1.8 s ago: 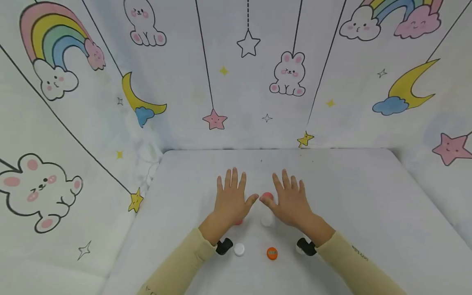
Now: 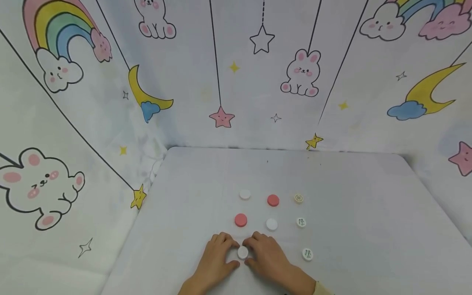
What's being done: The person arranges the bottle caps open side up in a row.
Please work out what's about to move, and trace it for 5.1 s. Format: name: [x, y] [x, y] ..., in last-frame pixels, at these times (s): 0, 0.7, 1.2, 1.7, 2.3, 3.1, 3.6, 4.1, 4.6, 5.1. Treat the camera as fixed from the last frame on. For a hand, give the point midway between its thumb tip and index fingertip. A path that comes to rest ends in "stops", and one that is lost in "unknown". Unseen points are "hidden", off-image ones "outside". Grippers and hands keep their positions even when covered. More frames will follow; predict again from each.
plain white bottle cap: [243, 252] [242, 253] [241, 247] [239, 242] [238, 242] [238, 244] stops
left hand: [240, 257] [241, 257] [241, 250] [240, 243] [237, 238] [240, 248] [237, 250] [236, 251] [236, 248] [261, 239]
right hand: [247, 255] [245, 257] [244, 250] [242, 245] [241, 244] [240, 247] [240, 247] [239, 248] [244, 245] [272, 243]

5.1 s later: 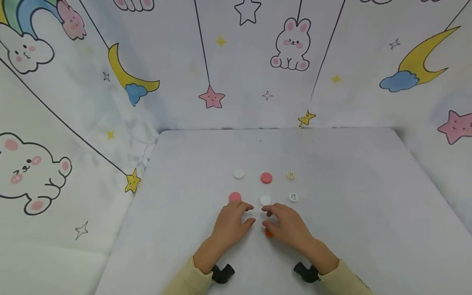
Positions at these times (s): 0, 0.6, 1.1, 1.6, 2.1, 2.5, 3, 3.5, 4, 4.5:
orange bottle cap: [269, 233] [270, 232] [269, 231] [269, 227] [269, 219] stops
left hand: [254, 216] [271, 231] [269, 232] [269, 227] [269, 222] [268, 221] [269, 218] [267, 215] [266, 215] [266, 219]
right hand: [264, 220] [275, 235] [273, 234] [272, 229] [273, 221] stops

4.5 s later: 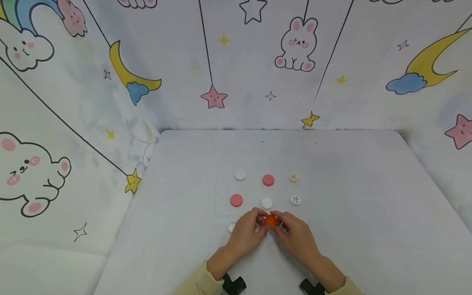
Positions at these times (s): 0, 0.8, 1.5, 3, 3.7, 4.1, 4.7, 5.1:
orange bottle cap: [271, 220] [269, 222] [268, 227] [267, 230] [269, 229] [269, 229] hidden hidden
left hand: [269, 222] [268, 223] [267, 229] [268, 229] [273, 224] [280, 225] [289, 229] [295, 230]
right hand: [274, 222] [273, 225] [271, 232] [270, 231] [278, 227] [289, 227] [299, 229] [305, 232]

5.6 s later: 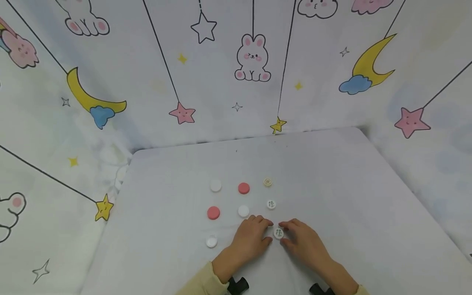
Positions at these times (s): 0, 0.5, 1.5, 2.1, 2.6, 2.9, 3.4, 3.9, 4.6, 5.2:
white bottle cap with green print: [278, 233] [278, 233] [275, 231] [275, 228] [275, 225] [275, 224] [275, 224] [272, 221] [273, 221] [276, 222]
left hand: [273, 233] [275, 233] [275, 232] [275, 229] [273, 228] [274, 227] [275, 227] [274, 221] [273, 219] [275, 225]
right hand: [282, 235] [281, 234] [277, 234] [279, 230] [279, 228] stops

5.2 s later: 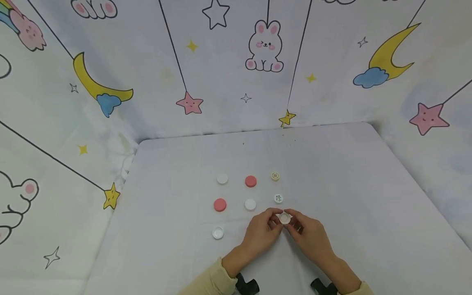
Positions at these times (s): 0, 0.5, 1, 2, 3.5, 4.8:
white bottle cap with green print: [285, 218] [286, 220] [285, 224] [284, 229] stops
left hand: [283, 220] [285, 222] [283, 224] [283, 230] [279, 215] [277, 200]
right hand: [287, 220] [289, 222] [288, 226] [285, 232] [286, 219] [283, 202]

